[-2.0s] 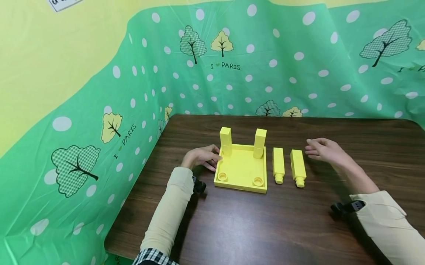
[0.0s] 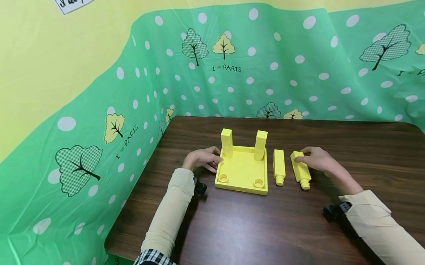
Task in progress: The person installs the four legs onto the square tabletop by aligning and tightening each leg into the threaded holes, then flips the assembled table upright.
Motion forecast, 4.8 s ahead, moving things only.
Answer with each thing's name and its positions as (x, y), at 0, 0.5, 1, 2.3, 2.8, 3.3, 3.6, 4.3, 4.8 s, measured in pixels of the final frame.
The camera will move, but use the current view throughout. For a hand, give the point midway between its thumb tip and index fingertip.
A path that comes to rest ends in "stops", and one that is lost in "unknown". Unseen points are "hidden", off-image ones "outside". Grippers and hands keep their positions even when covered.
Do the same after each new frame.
yellow square table leg: (301, 169) (305, 170) (305, 164) (291, 148) (283, 145) (272, 145) (266, 146) (249, 151) (240, 154)
right hand: (307, 156) (310, 155) (314, 148) (303, 132) (295, 129) (284, 130) (277, 131) (259, 138) (249, 141)

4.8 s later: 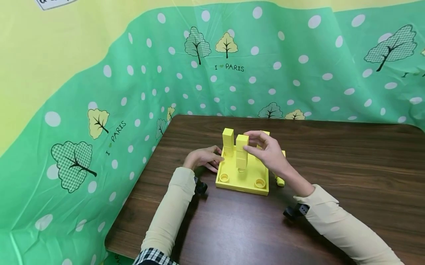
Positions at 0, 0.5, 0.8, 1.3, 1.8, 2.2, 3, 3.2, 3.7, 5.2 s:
yellow square table leg: (242, 154) (232, 158) (228, 161) (225, 162) (223, 164) (222, 166) stops
right hand: (251, 141) (242, 147) (237, 149) (234, 152) (231, 155) (230, 159) (231, 154) (228, 153) (227, 155) (229, 157)

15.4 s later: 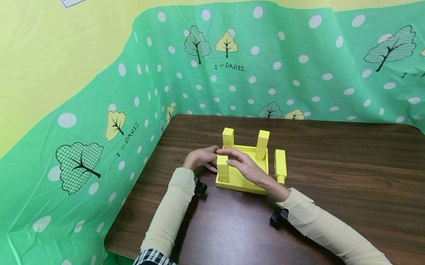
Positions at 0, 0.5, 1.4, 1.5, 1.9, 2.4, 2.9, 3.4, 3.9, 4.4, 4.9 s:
right hand: (228, 156) (227, 158) (229, 160) (229, 161) (229, 161) (229, 161) (226, 158) (226, 159) (227, 159) (231, 155) (247, 144)

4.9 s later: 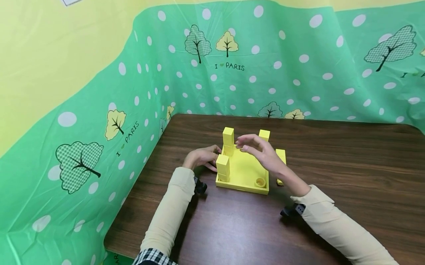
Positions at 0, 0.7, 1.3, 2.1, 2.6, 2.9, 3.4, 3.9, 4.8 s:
right hand: (247, 143) (270, 132) (285, 131) (294, 138) (296, 143) (293, 146) (287, 151) (286, 154) (291, 152)

